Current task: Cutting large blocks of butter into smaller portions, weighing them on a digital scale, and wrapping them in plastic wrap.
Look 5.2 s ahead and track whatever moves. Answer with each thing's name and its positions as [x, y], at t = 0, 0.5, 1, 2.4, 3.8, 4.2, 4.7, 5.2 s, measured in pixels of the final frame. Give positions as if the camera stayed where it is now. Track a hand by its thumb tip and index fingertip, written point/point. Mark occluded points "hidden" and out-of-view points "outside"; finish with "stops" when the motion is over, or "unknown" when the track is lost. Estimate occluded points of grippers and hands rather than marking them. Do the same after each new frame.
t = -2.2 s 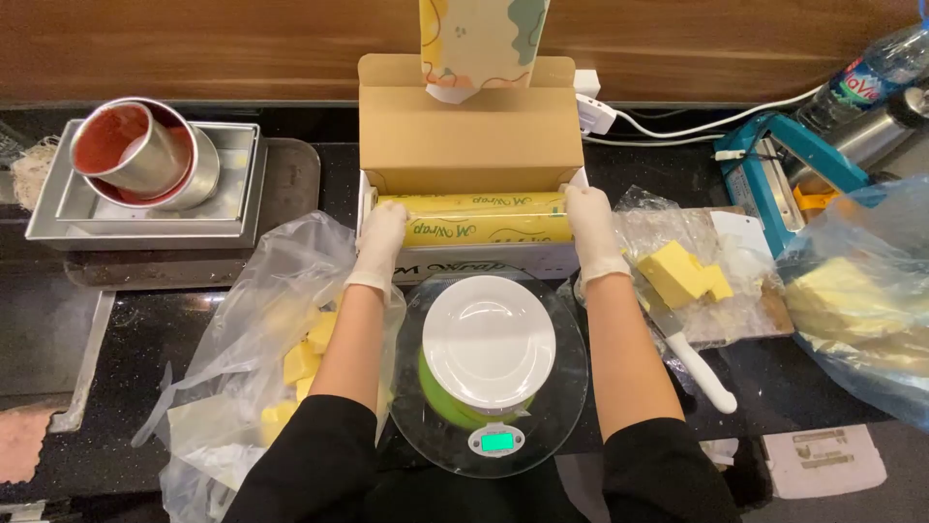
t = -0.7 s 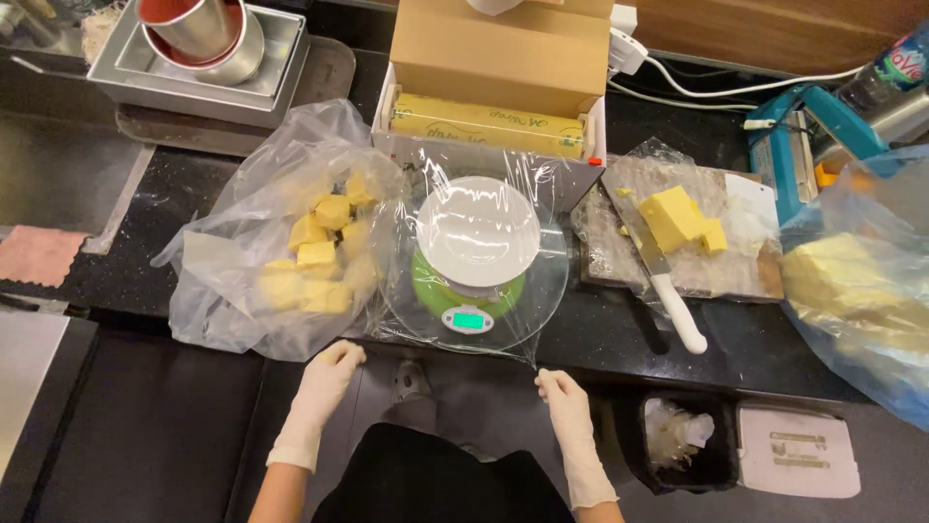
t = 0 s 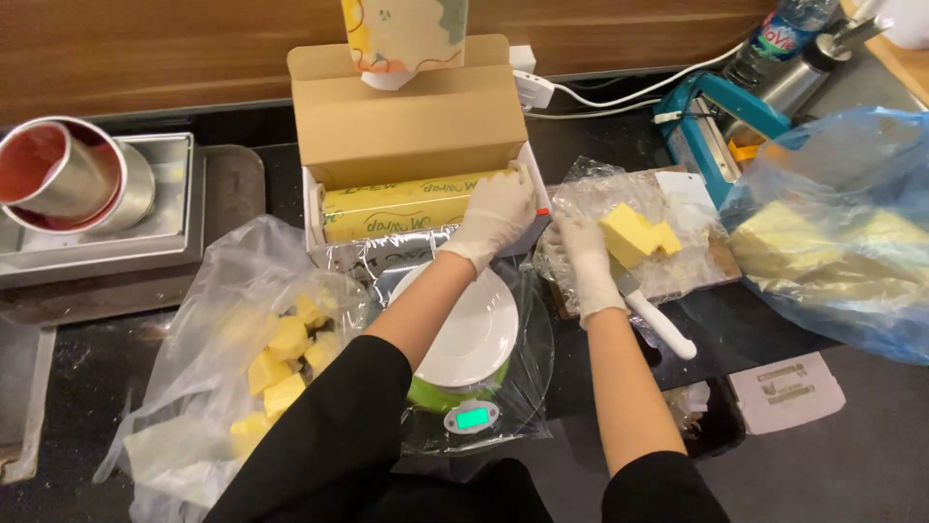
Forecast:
red slide cutter: [543, 212] hidden hidden [321, 243] stops
small butter piece: [666, 238] [666, 238] [666, 238] [672, 238] [439, 327] [432, 312] stops
left hand: [523, 194]/[518, 169] [542, 213]/[539, 211] [451, 227]/[446, 228] [597, 255]/[605, 240] [403, 492]/[406, 475] [421, 427]/[426, 411] [543, 299]/[546, 287] [367, 232]/[332, 260]
right hand: [553, 215]/[550, 225] [527, 236]/[523, 244] [521, 226]/[521, 233] [668, 261]/[696, 222] [454, 307]/[419, 331] [649, 240]/[641, 212] [638, 325]/[653, 294] [530, 240]/[528, 236]

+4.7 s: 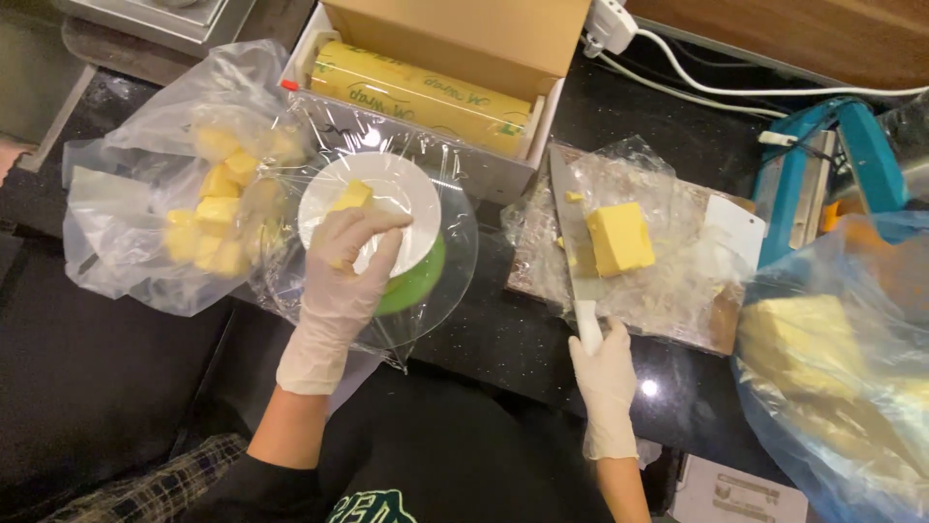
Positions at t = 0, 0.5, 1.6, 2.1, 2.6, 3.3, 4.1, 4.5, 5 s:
white-handled knife: [581, 269] [581, 269] [581, 269] [588, 269] [702, 262] [671, 322] [677, 336] [663, 344] [701, 326]
butter block: [620, 238] [620, 238] [620, 238] [620, 238] [620, 238] [634, 229] [642, 222] [631, 241] [631, 241]
thin butter sliver: hidden hidden hidden hidden hidden hidden hidden [642, 178] [488, 197]
left hand: [404, 231]/[411, 220] [326, 95]/[299, 112] [220, 67]/[242, 67] [568, 214]/[577, 206] [595, 256]/[602, 245] [653, 260]/[647, 225] [679, 241]/[666, 238] [641, 179]/[636, 168] [350, 189]/[348, 186]
right hand: [570, 339]/[611, 320] [486, 186]/[502, 187] [590, 287]/[612, 269] [583, 347]/[604, 323] [654, 364]/[667, 352] [688, 396]/[698, 380] [697, 416]/[710, 396] [692, 429]/[705, 399] [711, 407]/[730, 386]

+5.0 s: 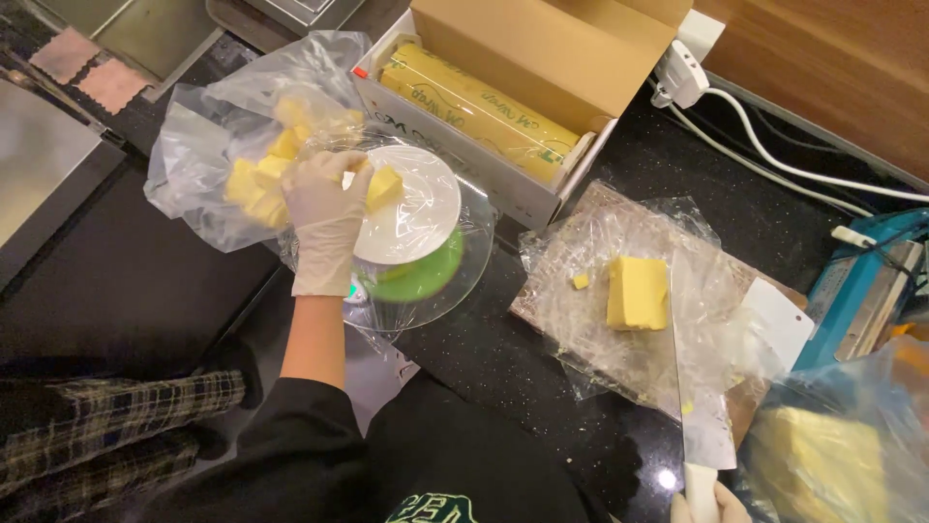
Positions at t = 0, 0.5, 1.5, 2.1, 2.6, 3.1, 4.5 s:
white-handled knife: [697, 407] [701, 408] [707, 361] [706, 358] [707, 352] [707, 351] [696, 352]
thin butter sliver: [491, 204] [370, 190] stops
tiny butter chunk: [579, 280] [579, 280] [582, 287] [578, 268] [399, 144] [391, 171] [382, 173]
left hand: [367, 164]/[367, 162] [393, 186]/[377, 177] [569, 287]/[570, 286] [576, 270]/[586, 264] [400, 148]/[405, 140] [392, 163]/[402, 168] [584, 306]/[696, 307]
right hand: [679, 496]/[709, 481] [669, 501]/[707, 492] [665, 419]/[666, 425] [674, 415]/[677, 417] [677, 413]/[681, 418] [676, 414]/[679, 417] [668, 404]/[665, 407]

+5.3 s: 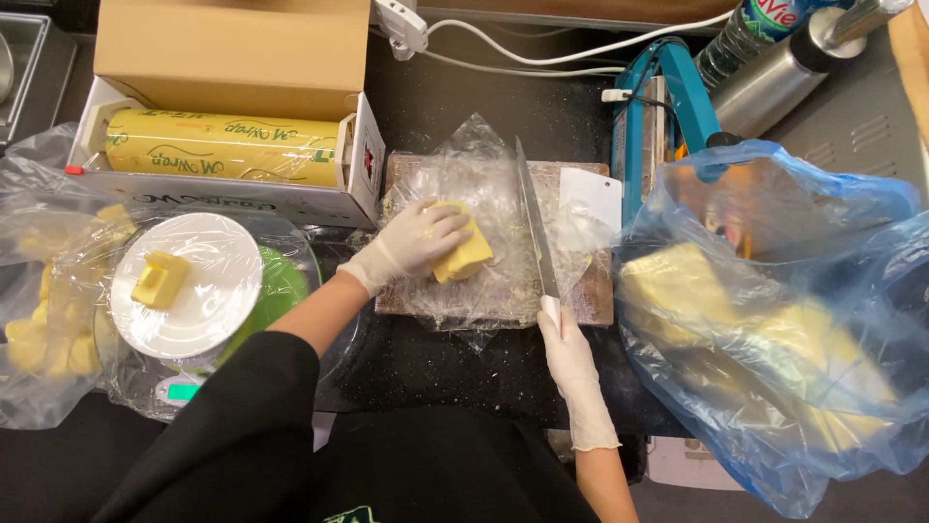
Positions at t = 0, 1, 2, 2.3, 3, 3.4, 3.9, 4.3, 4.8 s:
white-handled knife: [543, 261] [540, 263] [569, 251] [526, 261] [540, 202] [532, 200] [543, 163] [539, 167] [594, 196]
butter block: [459, 244] [481, 215] [469, 215] [469, 215] [469, 215] [480, 206] [470, 215] [470, 215] [500, 238]
butter-smeared plastic sheet: [472, 240] [472, 246] [466, 252] [463, 256] [462, 249] [471, 246] [474, 249] [474, 245] [490, 255]
left hand: [447, 248]/[466, 236] [484, 248]/[483, 193] [452, 279]/[420, 225] [451, 285]/[423, 234] [505, 251]/[434, 192] [510, 227]/[460, 175] [415, 248]/[353, 230] [404, 235]/[360, 234] [416, 239]/[398, 214]
right hand: [541, 313]/[550, 311] [537, 315]/[547, 312] [560, 338]/[557, 330] [544, 331]/[553, 317] [540, 272]/[552, 262] [535, 267]/[548, 259] [554, 232]/[567, 212] [542, 240]/[557, 226] [588, 277]/[597, 272]

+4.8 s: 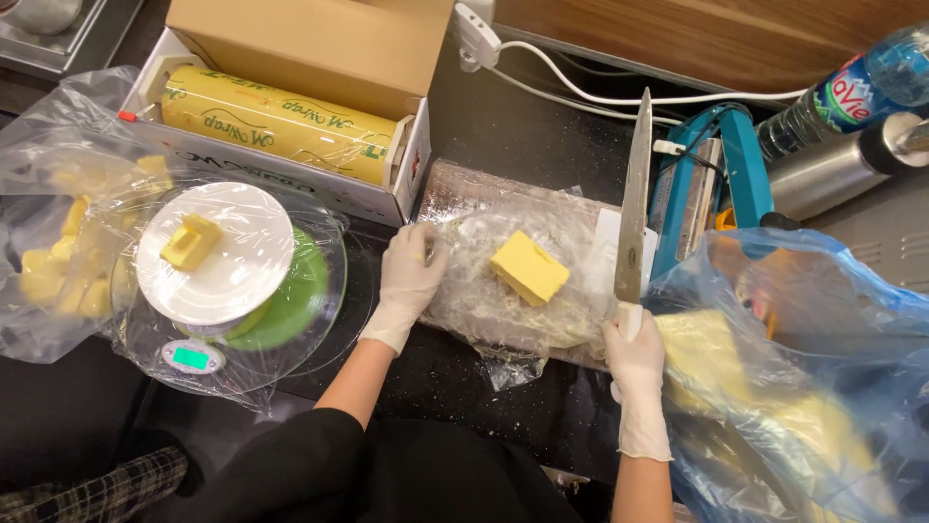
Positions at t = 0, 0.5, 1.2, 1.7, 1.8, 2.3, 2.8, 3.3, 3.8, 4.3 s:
white-handled knife: [631, 247] [645, 254] [607, 269] [605, 299] [613, 302] [589, 298] [580, 311] [540, 281] stops
butter block: [530, 269] [543, 282] [534, 270] [537, 242] [540, 240] [540, 240] [527, 246] stops
butter-smeared plastic sheet: [515, 283] [530, 293] [517, 284] [520, 258] [520, 257] [527, 255] [509, 269] stops
left hand: [447, 253]/[434, 225] [500, 245]/[475, 242] [515, 209]/[509, 213] [552, 155]/[553, 151] [555, 164]/[558, 144] [490, 252]/[458, 235] [424, 240]/[423, 229] [453, 204]/[485, 146] [583, 184]/[585, 158] [581, 191]/[581, 173]
right hand: [609, 326]/[619, 322] [619, 337]/[630, 338] [579, 342]/[591, 341] [559, 362]/[566, 363] [574, 367]/[578, 367] [566, 364]/[567, 357] [559, 382]/[559, 389] [531, 362]/[551, 312] stops

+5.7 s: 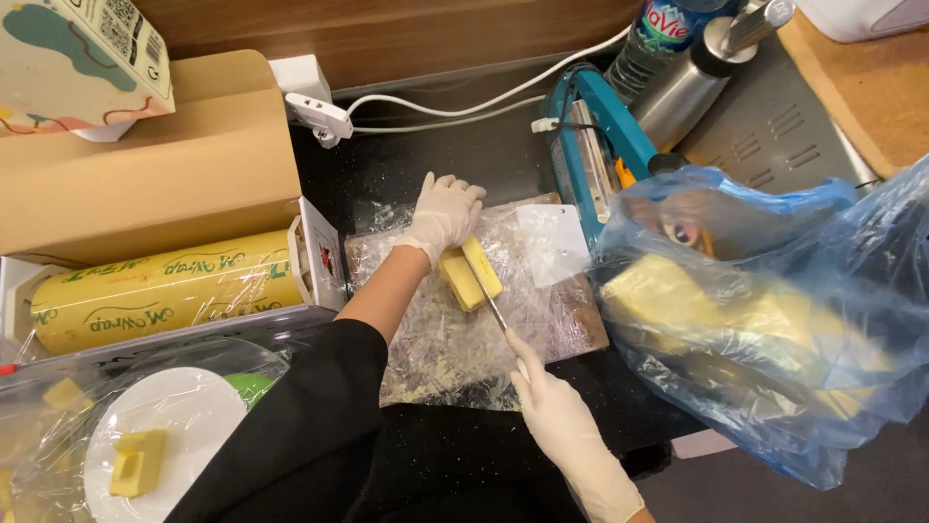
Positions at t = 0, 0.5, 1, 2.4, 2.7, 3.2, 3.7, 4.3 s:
white-handled knife: [491, 302] [493, 299] [493, 296] [506, 324] [510, 327] [516, 342] [538, 369] [600, 443]
butter block: [466, 276] [466, 276] [466, 276] hidden hidden hidden hidden [490, 290]
long butter slice: [483, 266] [483, 266] [483, 266] [491, 267] [494, 270] [504, 287] [519, 309] [577, 373]
left hand: [479, 201]/[482, 194] [472, 199]/[485, 183] [470, 192]/[485, 173] [471, 277]/[459, 233] [474, 284]/[459, 233] [476, 296]/[458, 237] [487, 293]/[461, 237] [493, 296]/[463, 238]
right hand: [516, 376]/[512, 332] [517, 366]/[512, 328] [514, 364]/[510, 325] [520, 386]/[515, 339] [525, 388]/[519, 342] [535, 412]/[528, 359] [562, 443]/[552, 389] outside/[617, 463]

